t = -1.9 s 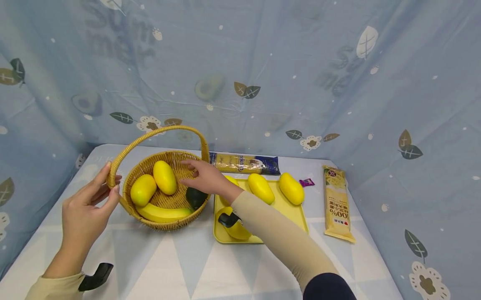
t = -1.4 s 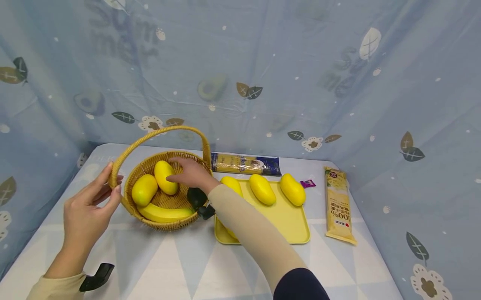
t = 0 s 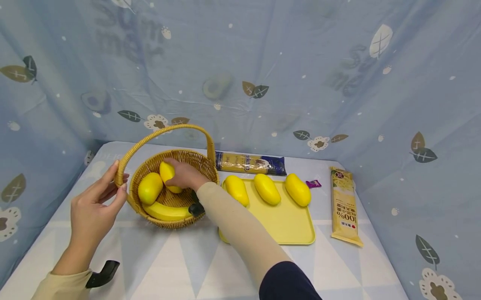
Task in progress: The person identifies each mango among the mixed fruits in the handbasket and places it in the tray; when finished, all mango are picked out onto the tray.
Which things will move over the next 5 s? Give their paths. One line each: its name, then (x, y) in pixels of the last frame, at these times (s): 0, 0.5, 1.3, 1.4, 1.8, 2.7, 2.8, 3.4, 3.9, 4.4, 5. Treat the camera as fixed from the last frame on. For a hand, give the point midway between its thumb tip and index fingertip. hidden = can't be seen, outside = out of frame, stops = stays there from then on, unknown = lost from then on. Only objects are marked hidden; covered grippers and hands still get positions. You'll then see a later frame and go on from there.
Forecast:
yellow mango: (171, 178) (171, 178) (210, 184) (220, 188) (253, 200) (271, 221) (272, 221) (271, 221) (274, 217) stops
right hand: (161, 171) (161, 172) (205, 178) (214, 181) (249, 193) (267, 216) (268, 216) (272, 215) (277, 212) (277, 206) (257, 197)

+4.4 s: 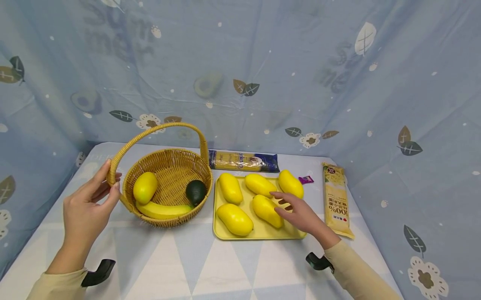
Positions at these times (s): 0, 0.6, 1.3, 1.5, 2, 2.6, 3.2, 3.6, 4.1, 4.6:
yellow mango: (145, 187) (145, 187) (145, 187) (145, 187) (145, 187) (143, 187) (143, 188) (144, 187) (151, 186) (170, 185)
right hand: (270, 202) (250, 193) (191, 179) (177, 175) (155, 173) (138, 176) (135, 178) (136, 178) (142, 178) (162, 181)

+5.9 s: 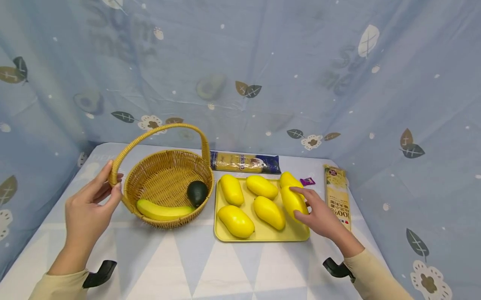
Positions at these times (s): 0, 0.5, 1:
yellow mango: (294, 204) (294, 215) hidden
right hand: (289, 201) (289, 213) unknown

